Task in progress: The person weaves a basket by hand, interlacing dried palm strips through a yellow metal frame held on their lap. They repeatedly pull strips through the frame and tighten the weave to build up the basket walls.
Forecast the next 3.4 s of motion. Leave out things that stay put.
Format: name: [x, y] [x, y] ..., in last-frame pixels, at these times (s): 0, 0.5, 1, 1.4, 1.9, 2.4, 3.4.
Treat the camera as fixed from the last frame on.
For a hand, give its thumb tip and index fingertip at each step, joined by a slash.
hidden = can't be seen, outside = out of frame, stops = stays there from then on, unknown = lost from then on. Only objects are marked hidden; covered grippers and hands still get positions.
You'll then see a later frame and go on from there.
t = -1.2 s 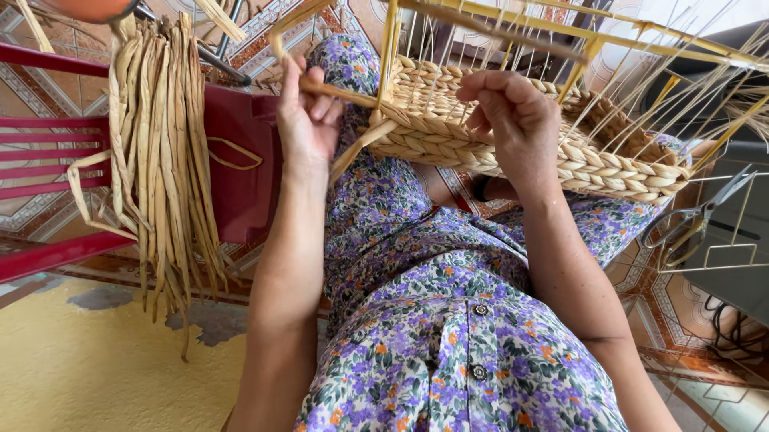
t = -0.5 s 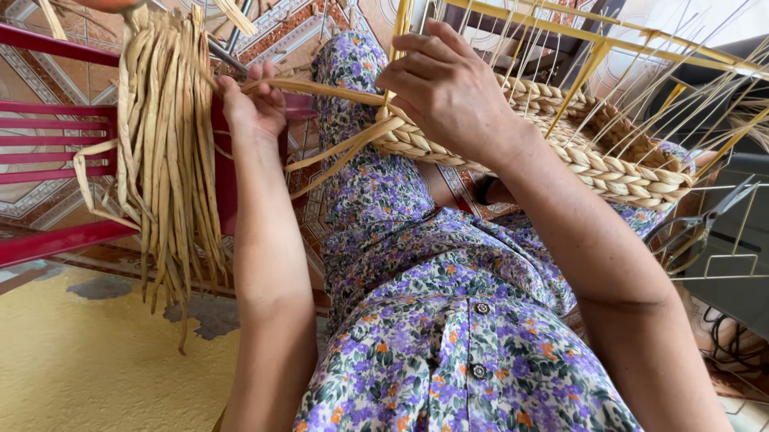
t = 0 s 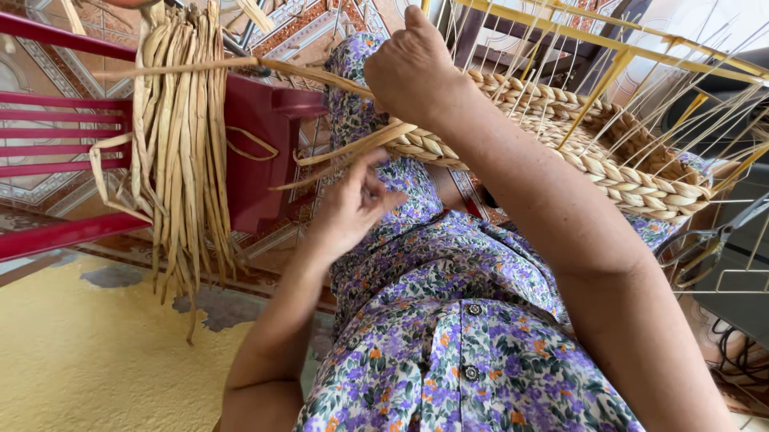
wide dried palm strip: [246, 62] [233, 39] [270, 243] [287, 164] [306, 198] [260, 206] [554, 113]
pair of thin dried palm strips: [336, 157] [273, 109] [373, 40] [408, 25] [443, 60] [450, 193] [416, 205]
left hand: [399, 196]/[389, 166] [381, 124]/[380, 117] [398, 96]/[394, 90] [395, 82]/[396, 77] [397, 129]/[404, 105] [384, 118]/[393, 87] [412, 98]/[409, 97]
right hand: [384, 103]/[411, 92] [377, 82]/[388, 77] [382, 125]/[380, 125] [432, 87]/[424, 53] [413, 96]/[416, 92] [424, 180]/[420, 166] [419, 136]/[417, 118]

